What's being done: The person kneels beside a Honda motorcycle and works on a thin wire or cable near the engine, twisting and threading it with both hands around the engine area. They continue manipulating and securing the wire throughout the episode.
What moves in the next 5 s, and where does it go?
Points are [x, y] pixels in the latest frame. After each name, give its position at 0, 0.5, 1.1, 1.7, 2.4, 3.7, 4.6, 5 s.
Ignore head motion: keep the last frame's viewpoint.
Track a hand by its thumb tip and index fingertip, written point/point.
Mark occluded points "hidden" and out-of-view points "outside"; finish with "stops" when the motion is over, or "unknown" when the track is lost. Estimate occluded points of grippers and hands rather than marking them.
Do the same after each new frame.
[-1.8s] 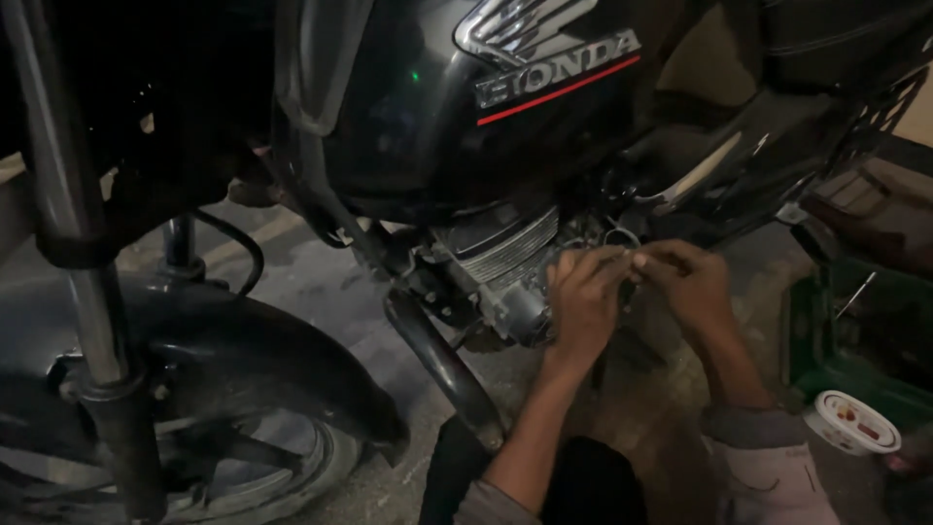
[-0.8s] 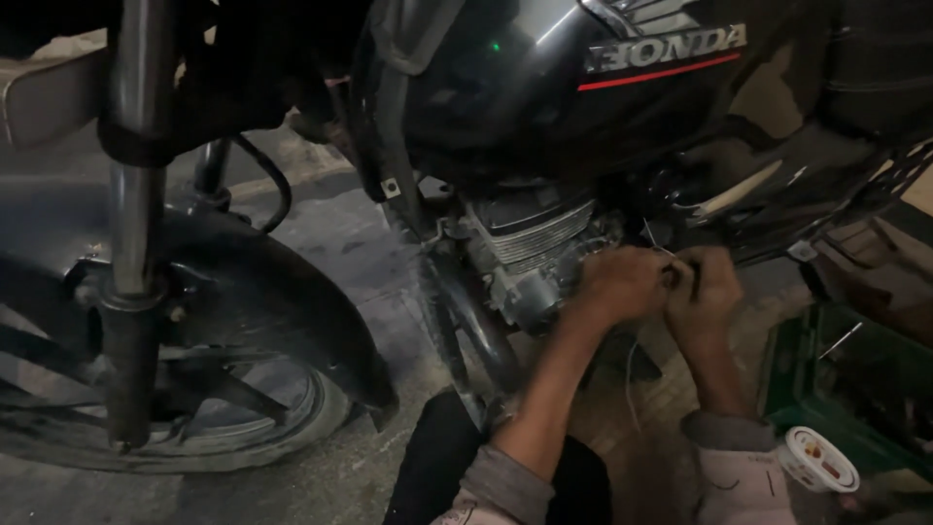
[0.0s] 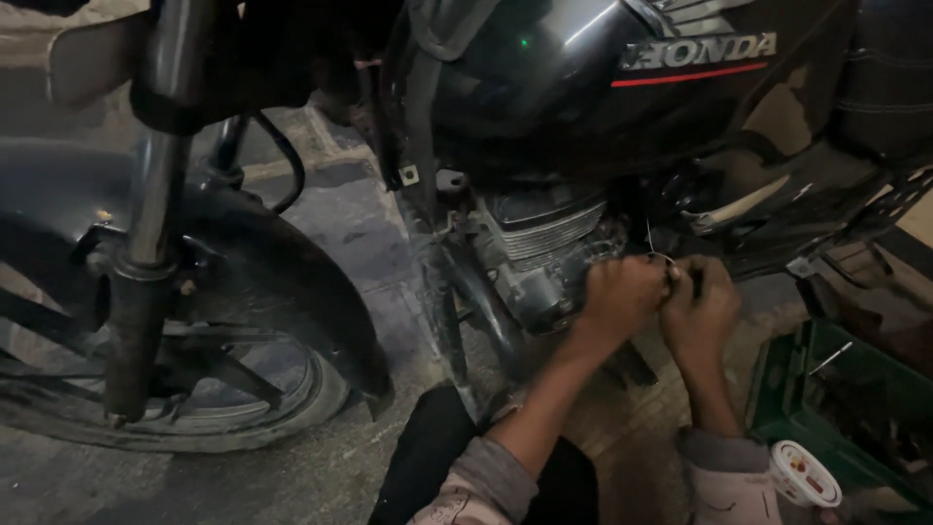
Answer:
left hand: [665, 289]/[658, 275] [657, 281]/[662, 266] [573, 345]/[589, 326] [630, 246]/[631, 242] [660, 252]/[666, 242] [648, 251]/[647, 248] [551, 259]/[564, 253] [560, 268]/[573, 247]

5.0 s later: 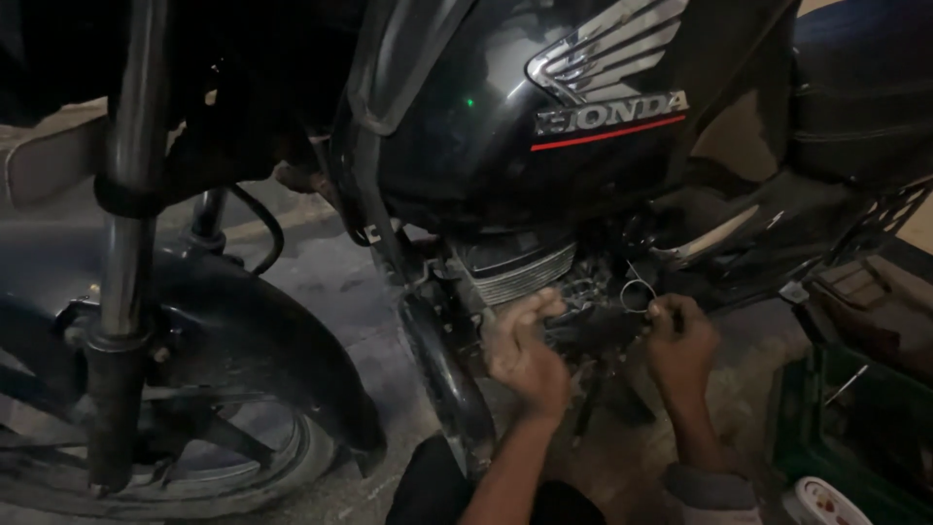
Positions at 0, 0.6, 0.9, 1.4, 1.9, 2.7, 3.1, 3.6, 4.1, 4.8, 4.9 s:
left hand: [518, 315]/[529, 294] [613, 282]/[622, 272] [608, 325]/[601, 310] [585, 319]/[587, 312] [597, 282]/[597, 273] [617, 285]/[630, 267] [617, 289]/[627, 289] [625, 304]/[629, 309] [584, 317]/[594, 313] [627, 326]/[635, 334] [595, 292]/[598, 289]

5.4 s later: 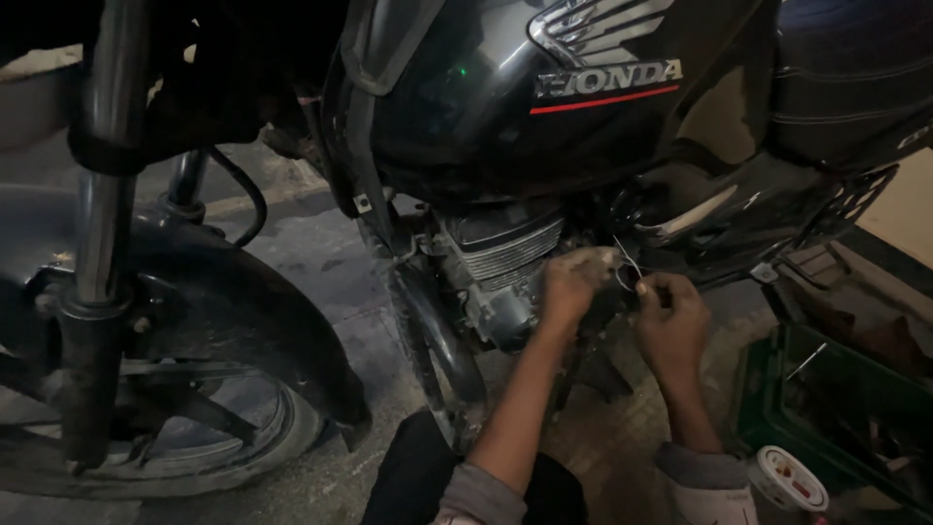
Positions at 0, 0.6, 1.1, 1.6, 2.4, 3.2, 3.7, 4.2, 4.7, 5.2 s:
left hand: [601, 256]/[610, 255] [549, 282]/[548, 276] [605, 398]/[584, 373] [591, 325]/[619, 289] [577, 267]/[583, 265] [618, 245]/[614, 251] [618, 256]/[625, 253] [620, 273]/[625, 269] [616, 269]/[622, 274] [611, 270]/[621, 279]

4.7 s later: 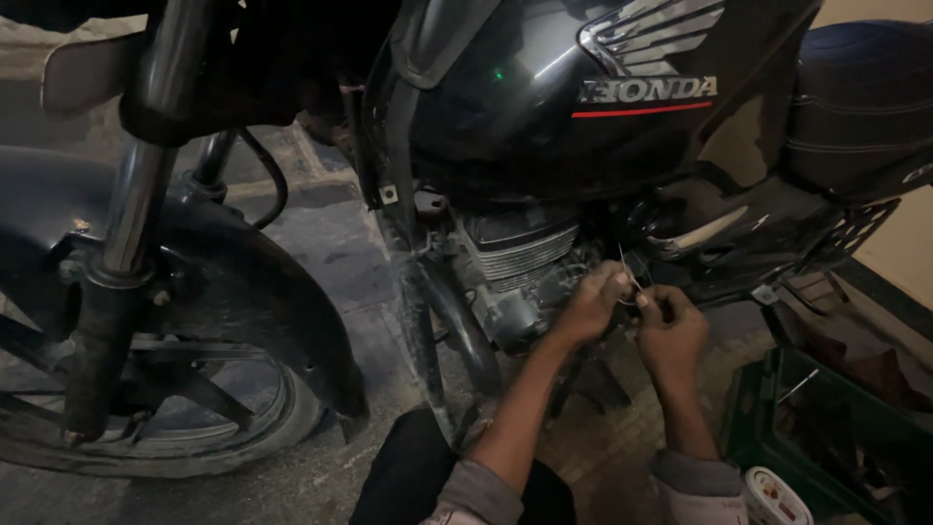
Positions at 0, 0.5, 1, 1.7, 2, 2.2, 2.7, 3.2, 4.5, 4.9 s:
thin silver wire with loop: [627, 289] [620, 282] [605, 284] [590, 287] [588, 287] [585, 289] [604, 295] [597, 289] [604, 288] [612, 285]
left hand: [623, 275]/[627, 281] [617, 276]/[626, 285] [602, 282]/[611, 281] [584, 280]/[590, 273] [583, 281]/[585, 276] [584, 283]/[586, 276] [599, 288]/[606, 287] [594, 290]/[597, 281] [599, 288]/[592, 289] [609, 306]/[608, 296]
right hand: [642, 294]/[646, 294] [640, 294]/[651, 285] [610, 302]/[622, 289] [632, 295]/[627, 301] [658, 304]/[668, 296] [645, 289]/[658, 274] [626, 271]/[633, 267] [613, 297]/[610, 291] [610, 306]/[604, 303] [619, 305]/[620, 292]

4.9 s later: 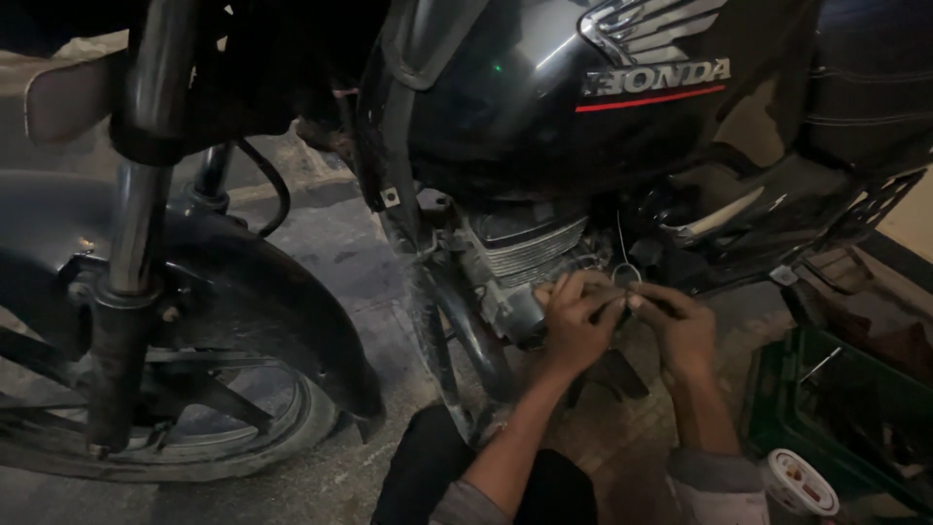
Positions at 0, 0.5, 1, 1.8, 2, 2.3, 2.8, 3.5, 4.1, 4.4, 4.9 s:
thin silver wire with loop: [625, 279] [614, 274] [572, 249] [581, 250] [583, 249] [588, 252] [603, 232] [610, 238] [604, 271] [602, 269] [612, 267]
left hand: [623, 300]/[622, 290] [607, 308]/[602, 315] [546, 316]/[554, 312] [555, 313]/[565, 318] [555, 314]/[566, 318] [563, 319]/[574, 326] [576, 322]/[583, 330] [574, 315]/[565, 305] [605, 272]/[608, 268] [612, 273]/[607, 266] [590, 271]/[590, 262]
right hand: [633, 298]/[633, 284] [624, 283]/[629, 275] [612, 300]/[619, 290] [584, 422]/[580, 427] [605, 384]/[602, 386] [601, 275]/[610, 266] [618, 225]/[611, 230] [621, 234]/[619, 236] [616, 292]/[617, 279] [621, 292]/[625, 282] [626, 301]/[629, 291]

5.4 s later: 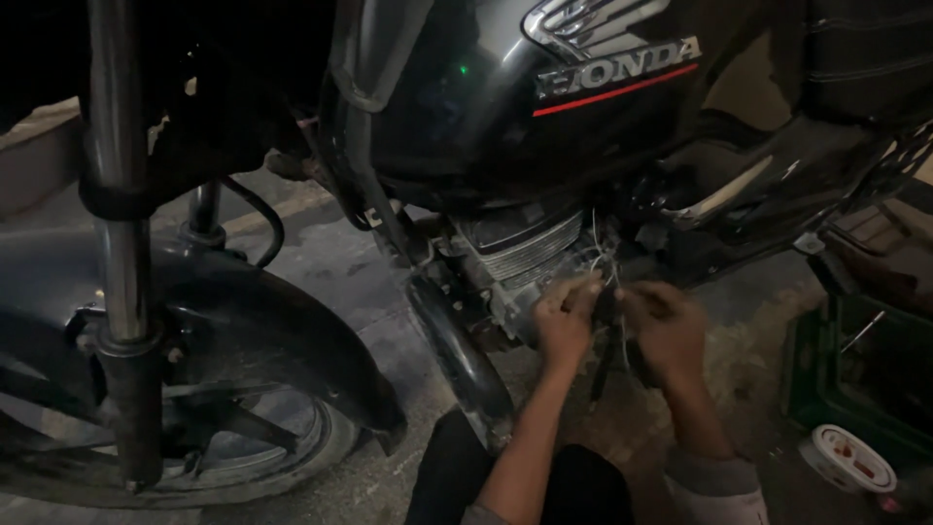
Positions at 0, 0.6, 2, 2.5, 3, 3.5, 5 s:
thin silver wire with loop: [605, 271] [601, 283] [653, 272] [648, 268] [636, 267] [607, 279] [652, 249]
left hand: [594, 283]/[595, 272] [566, 289]/[585, 287] [578, 301]/[579, 296] [549, 304]/[550, 295] [632, 295]/[635, 271] [606, 291]/[612, 294] [632, 294]/[623, 268]
right hand: [622, 292]/[624, 292] [608, 298]/[604, 290] [667, 274]/[674, 265] [672, 279]/[690, 260] [655, 296]/[658, 280] [629, 308]/[615, 293] [662, 276]/[664, 284]

